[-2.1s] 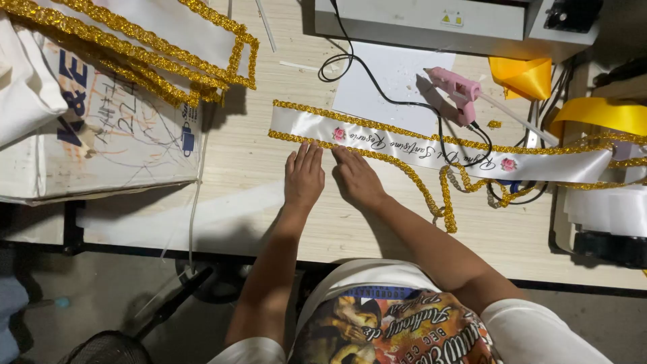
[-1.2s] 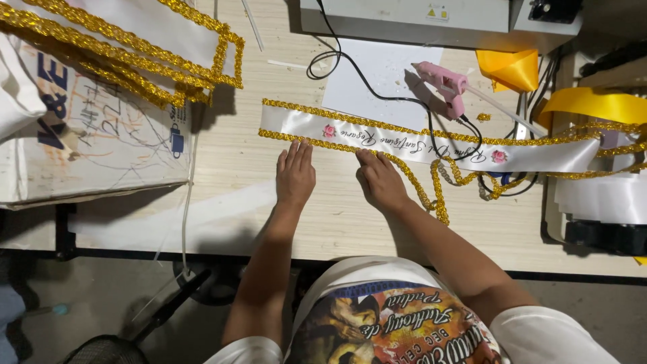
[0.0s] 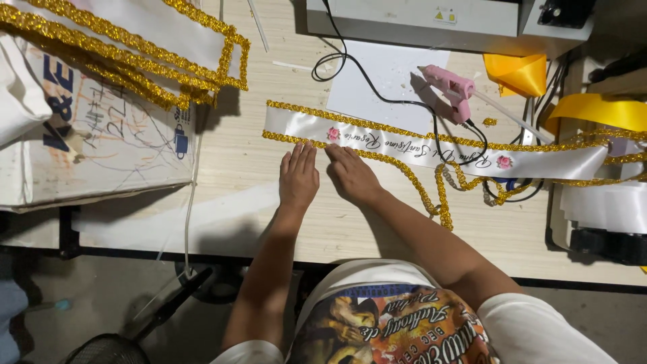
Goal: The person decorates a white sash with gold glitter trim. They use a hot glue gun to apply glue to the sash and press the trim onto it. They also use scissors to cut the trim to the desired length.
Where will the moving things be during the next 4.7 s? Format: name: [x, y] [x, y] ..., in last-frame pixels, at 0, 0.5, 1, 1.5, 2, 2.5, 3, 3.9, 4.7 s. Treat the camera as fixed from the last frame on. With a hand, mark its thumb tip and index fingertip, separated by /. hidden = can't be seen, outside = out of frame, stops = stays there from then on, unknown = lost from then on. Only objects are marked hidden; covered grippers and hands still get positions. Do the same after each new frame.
white satin sash with lettering: [433, 151] [434, 149] [405, 148] [389, 142] stops
gold glitter trim strip: [384, 159] [390, 158] [396, 171] [392, 167] [395, 160] [373, 162] [358, 182] [364, 228] [401, 202]
left hand: [312, 165]/[313, 148] [310, 164]/[313, 147] [292, 144]/[289, 139] [282, 143]/[282, 136] [257, 124]/[253, 117] [327, 163]/[330, 153] [318, 157]/[319, 151] [364, 223]/[363, 211] [359, 232]/[352, 220]
right hand: [330, 171]/[333, 165] [363, 176]/[366, 172] [400, 182]/[407, 177] [397, 173]/[402, 171] [402, 161]/[406, 161] [378, 172]/[378, 169] [387, 191]/[393, 183] [308, 239]/[307, 226] [436, 217]/[433, 209]

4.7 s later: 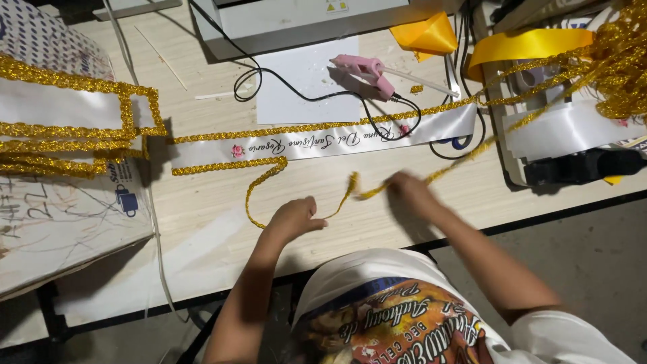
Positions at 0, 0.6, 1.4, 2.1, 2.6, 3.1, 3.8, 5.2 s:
gold glitter trim strip: [354, 187] [312, 227] [328, 174] [323, 173] [309, 174] [305, 174] stops
pink hot glue gun: [365, 71] [365, 71] [364, 63] [371, 65] [316, 130] [307, 133] [297, 131] [316, 129]
left hand: [322, 228]/[313, 220] [294, 183]/[281, 181] [301, 172]/[288, 161] [294, 182]/[281, 175] [274, 162]/[269, 157] [266, 167]/[271, 153] stops
right hand: [392, 189]/[388, 183] [325, 235]/[323, 234] [368, 80]/[373, 70] [365, 86]/[375, 68] [322, 140]/[317, 137] [313, 140]/[314, 137] [305, 140]/[312, 135] [324, 139]/[331, 138]

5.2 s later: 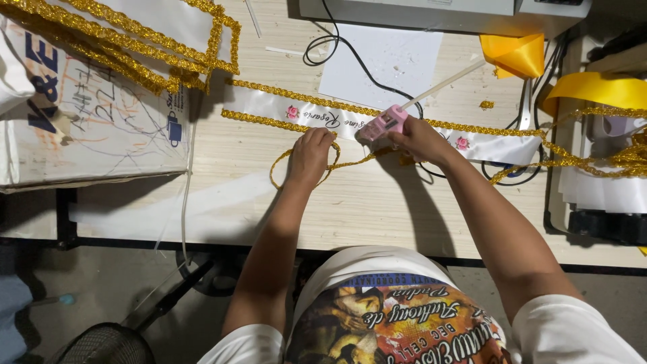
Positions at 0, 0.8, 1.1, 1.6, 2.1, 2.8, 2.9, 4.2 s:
gold glitter trim strip: [360, 161] [364, 160] [364, 162] [366, 163] [367, 162] [371, 158] [370, 159] [380, 175]
pink hot glue gun: [385, 123] [414, 130] [419, 133] [427, 135] [437, 139] [457, 69] stops
left hand: [326, 145]/[333, 136] [325, 147]/[333, 136] [326, 146]/[333, 137] [326, 146]/[333, 137] [326, 148]/[332, 137] [337, 159]/[333, 146] stops
right hand: [390, 135]/[395, 136] [417, 141]/[422, 142] [424, 143]/[429, 147] [432, 145]/[435, 145] [444, 153]/[449, 153] [455, 88]/[456, 78] [453, 86]/[456, 76] [414, 168]/[408, 163]

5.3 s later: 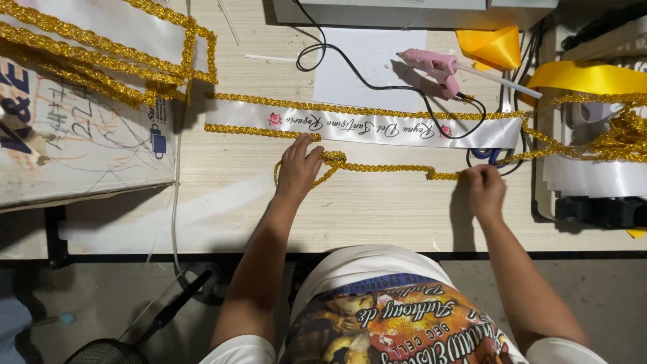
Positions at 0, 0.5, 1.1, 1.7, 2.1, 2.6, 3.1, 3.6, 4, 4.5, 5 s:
gold glitter trim strip: [379, 168] [377, 171] [345, 196] [360, 150] [364, 155] [366, 146] [366, 143] [366, 143] [367, 143] [369, 143] [364, 140]
left hand: [321, 161]/[320, 148] [320, 162]/[319, 149] [313, 158]/[313, 143] [309, 151]/[316, 141] [307, 155]/[318, 138] [309, 154]/[318, 139] [309, 154]/[319, 139] [314, 156]/[322, 137] [323, 159]/[325, 139] stops
right hand: [472, 168]/[472, 171] [456, 162]/[458, 162] [345, 180]/[341, 173] [371, 167]/[379, 159] [374, 159]/[379, 157] [382, 146]/[386, 143] [382, 143]/[389, 140] [383, 143]/[390, 138] [388, 143]/[395, 142] [397, 142]/[401, 141] [365, 159]/[364, 144]

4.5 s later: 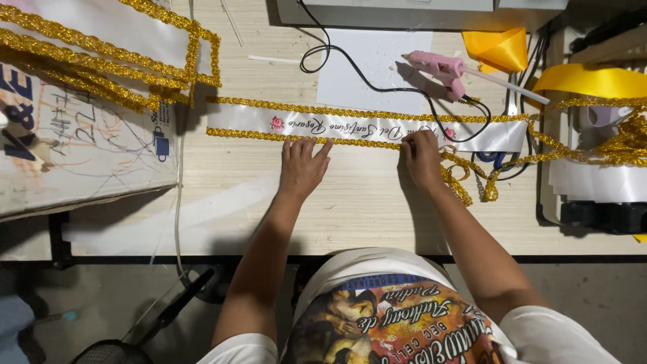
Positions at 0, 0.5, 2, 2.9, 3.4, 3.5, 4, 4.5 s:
left hand: [328, 159]/[330, 139] [326, 158]/[329, 138] [339, 163]/[336, 140] [340, 163]/[330, 137] [346, 165]/[340, 137] stops
right hand: [402, 143]/[407, 142] [370, 161]/[369, 146] [366, 162]/[361, 140] [369, 160]/[370, 139] [377, 165]/[374, 144] [387, 164]/[387, 142] [384, 166]/[386, 144] [376, 169]/[380, 147]

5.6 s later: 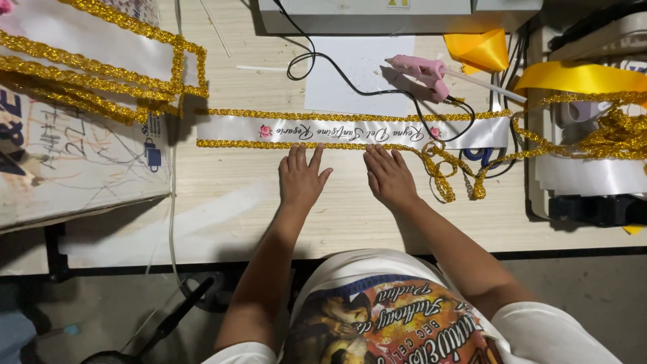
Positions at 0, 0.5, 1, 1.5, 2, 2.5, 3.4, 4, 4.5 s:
white satin sash with lettering: [353, 132] [354, 133] [321, 130] [305, 128] stops
gold glitter trim strip: [364, 147] [363, 147] [335, 146] [343, 142] [354, 149] [349, 152] [383, 192] [382, 177] [392, 182]
left hand: [330, 170]/[319, 144] [215, 158]/[187, 161] [173, 136]/[166, 137] [298, 151]/[297, 143] [316, 155]/[320, 140] [320, 148]/[316, 149] [311, 143]/[310, 145] [320, 157]/[321, 149] [320, 156]/[321, 148]
right hand: [370, 173]/[366, 154] [370, 172]/[367, 151] [341, 172]/[337, 152] [317, 164]/[314, 147] [364, 156]/[369, 151] [356, 158]/[360, 158] [470, 223]/[474, 210] [441, 114]/[450, 114] [515, 203]/[514, 219]

